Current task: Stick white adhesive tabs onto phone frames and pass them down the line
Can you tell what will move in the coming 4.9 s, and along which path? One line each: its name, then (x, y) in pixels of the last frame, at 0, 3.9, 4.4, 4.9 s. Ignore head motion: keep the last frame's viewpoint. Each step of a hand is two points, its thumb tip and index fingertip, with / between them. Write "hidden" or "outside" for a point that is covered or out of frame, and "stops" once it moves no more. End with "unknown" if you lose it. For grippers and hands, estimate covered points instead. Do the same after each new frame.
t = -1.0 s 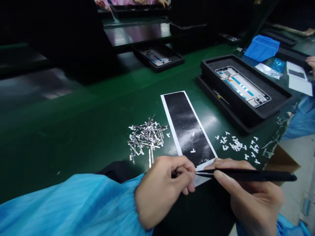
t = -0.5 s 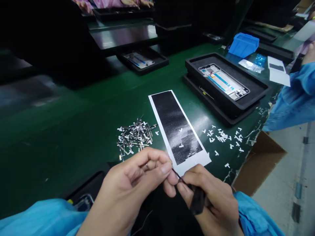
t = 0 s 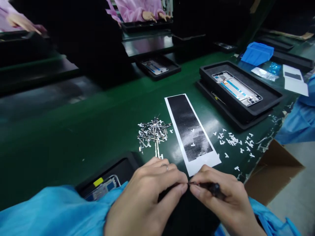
black tweezers: (211, 189) (248, 166) hidden hidden
black foam tray with yellow-tabbed phone frame: (107, 182) hidden hidden outside
right hand: (193, 186)/(192, 197) (245, 158)/(243, 146) unknown

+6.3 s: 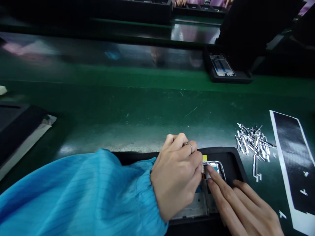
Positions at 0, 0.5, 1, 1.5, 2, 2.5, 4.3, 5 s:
right hand: (226, 198)/(207, 184) (221, 195)/(206, 183) (221, 198)/(205, 183) (218, 196)/(204, 183) unknown

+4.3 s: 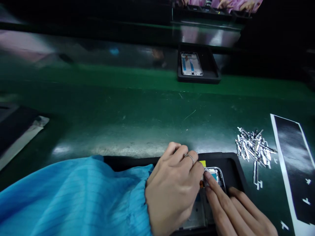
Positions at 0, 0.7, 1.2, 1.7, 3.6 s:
left hand: (196, 168)/(199, 178) (200, 170)/(201, 181) (203, 170)/(204, 172) (200, 172)/(196, 181) (188, 164)/(184, 176)

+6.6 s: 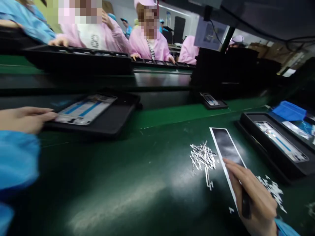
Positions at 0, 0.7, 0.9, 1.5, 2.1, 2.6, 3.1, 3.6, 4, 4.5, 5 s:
black tweezers: (245, 201) (242, 191) (216, 194) (221, 201) (247, 216) outside (292, 209) (304, 206) (308, 209) (306, 206) (314, 210)
small thin flex strip: hidden hidden hidden (216, 186) (239, 182) (275, 195) hidden hidden hidden hidden hidden
right hand: (234, 178)/(227, 170) (239, 182)/(228, 180) (221, 188)/(213, 187) (232, 198)/(225, 199) (241, 190)/(233, 188) (275, 212)/(276, 220) (274, 205)/(270, 204) (277, 196)/(277, 197) (279, 198)/(279, 196) (278, 195)/(278, 197) (287, 197)/(283, 197)

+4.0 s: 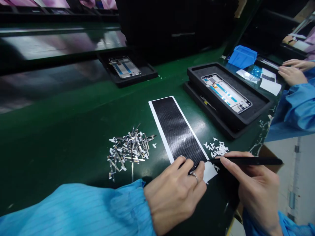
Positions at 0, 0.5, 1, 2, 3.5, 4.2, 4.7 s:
black tweezers: (247, 161) (245, 159) (252, 161) (241, 167) (242, 177) stops
left hand: (199, 181)/(201, 180) (200, 179)/(201, 179) (196, 179)/(201, 181) (203, 200)/(203, 194) (189, 181)/(195, 187) (192, 183)/(195, 189) (190, 184)/(195, 191)
right hand: (223, 159)/(224, 156) (222, 157)/(222, 158) (229, 157)/(227, 157) (222, 169)/(221, 171) (214, 177)/(215, 177) stops

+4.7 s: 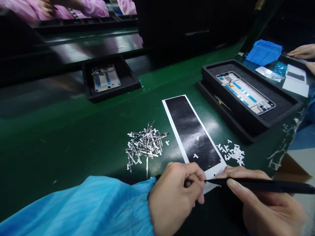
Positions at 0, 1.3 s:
black tweezers: (260, 185) (253, 231)
small thin flex strip: (204, 181) (201, 218)
left hand: (202, 185)/(207, 192) (192, 205)/outside
right hand: (229, 181)/(230, 179) (206, 222)/(200, 235)

